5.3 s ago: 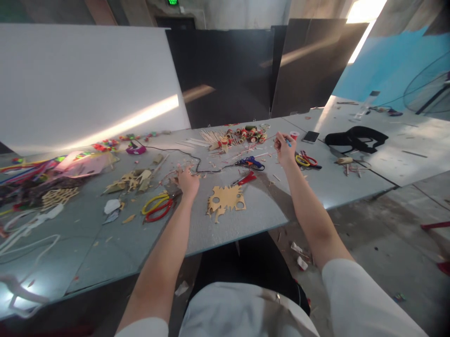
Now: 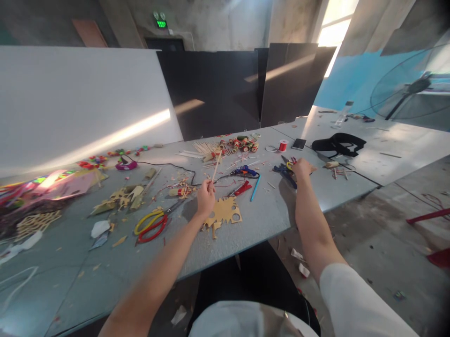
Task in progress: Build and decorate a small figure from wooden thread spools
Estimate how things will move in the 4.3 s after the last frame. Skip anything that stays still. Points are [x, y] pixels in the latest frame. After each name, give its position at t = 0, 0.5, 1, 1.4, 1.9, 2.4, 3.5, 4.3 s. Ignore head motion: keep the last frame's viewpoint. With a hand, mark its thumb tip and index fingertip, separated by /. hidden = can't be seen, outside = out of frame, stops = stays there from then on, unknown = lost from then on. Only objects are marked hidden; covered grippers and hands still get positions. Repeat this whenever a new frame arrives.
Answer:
dark blue cutting pliers: [285, 173] [285, 173] [267, 168] [250, 162] [236, 172] [231, 172] [230, 175] [229, 179]
thin wooden stick: [216, 168] [215, 170] [215, 170] [221, 171] [224, 174] [222, 175] [221, 177] [223, 173]
left hand: [212, 182]/[213, 185] [213, 182]/[214, 185] [213, 181]/[214, 185] [215, 182]/[216, 184] [216, 183]/[218, 184] [215, 182]/[216, 183] [216, 182]/[217, 184] [224, 189]/[217, 174]

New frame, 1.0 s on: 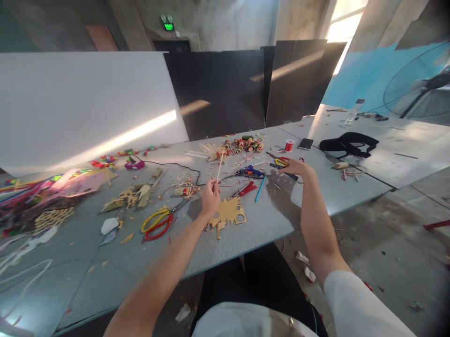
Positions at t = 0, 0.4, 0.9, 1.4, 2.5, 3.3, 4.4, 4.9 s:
dark blue cutting pliers: [274, 169] [255, 162] [241, 172] [236, 172] [235, 175] [234, 179] [231, 189] [231, 189]
thin wooden stick: [219, 169] [226, 171] [228, 173] [226, 175] [226, 177] [227, 173] [222, 183] [222, 183]
left hand: [218, 181]/[218, 185] [220, 182]/[221, 184] [221, 183]/[223, 184] [219, 182]/[221, 183] [220, 182]/[221, 183] [228, 189]/[222, 174] [227, 195]/[228, 179] [227, 195]/[228, 179]

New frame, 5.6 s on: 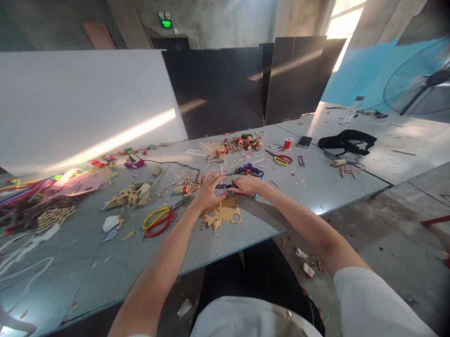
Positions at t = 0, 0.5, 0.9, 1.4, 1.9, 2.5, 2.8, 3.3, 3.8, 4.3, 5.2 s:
dark blue cutting pliers: [229, 186] [227, 187] [233, 177] [267, 153] [283, 164] [274, 168] stops
short wooden stick piece: hidden hidden hidden hidden hidden hidden [239, 189] [237, 182] [231, 173] [226, 175] [224, 178]
left hand: [225, 192]/[227, 177] [226, 190]/[224, 176] [222, 188]/[219, 174] [215, 184]/[219, 178] [213, 187]/[222, 179] [216, 184]/[222, 178] [217, 184]/[222, 179] [220, 187]/[226, 179] [220, 178]/[224, 179] [224, 178]/[225, 185] [218, 176]/[220, 182]
right hand: [228, 191]/[234, 186] [227, 191]/[235, 185] [234, 181]/[241, 178] [262, 156]/[273, 154] [262, 165]/[268, 157] [243, 195]/[243, 193] [242, 195]/[242, 196] [239, 184]/[238, 184] [233, 173]/[233, 173] [229, 175]/[227, 173] [225, 181]/[224, 176]

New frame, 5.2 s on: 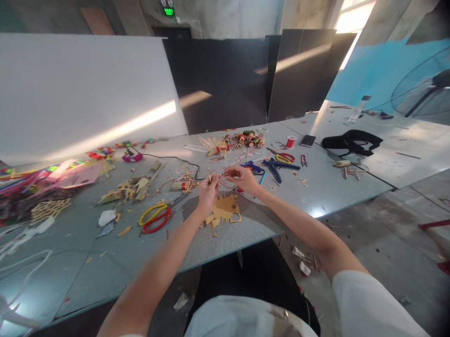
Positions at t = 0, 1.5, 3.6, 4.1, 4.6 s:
right hand: [225, 178]/[225, 173] [225, 175]/[226, 179] [221, 184]/[223, 181] [222, 187]/[221, 183] [222, 185]/[225, 183]

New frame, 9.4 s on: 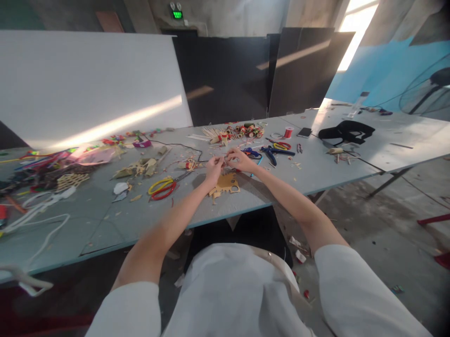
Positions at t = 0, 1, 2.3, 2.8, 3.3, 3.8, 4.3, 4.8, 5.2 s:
right hand: [227, 163]/[229, 165] [230, 162]/[230, 164] [233, 157]/[232, 154] [236, 154]/[233, 151] [229, 160]/[229, 155] [225, 163]/[229, 158] [229, 159]/[230, 156] stops

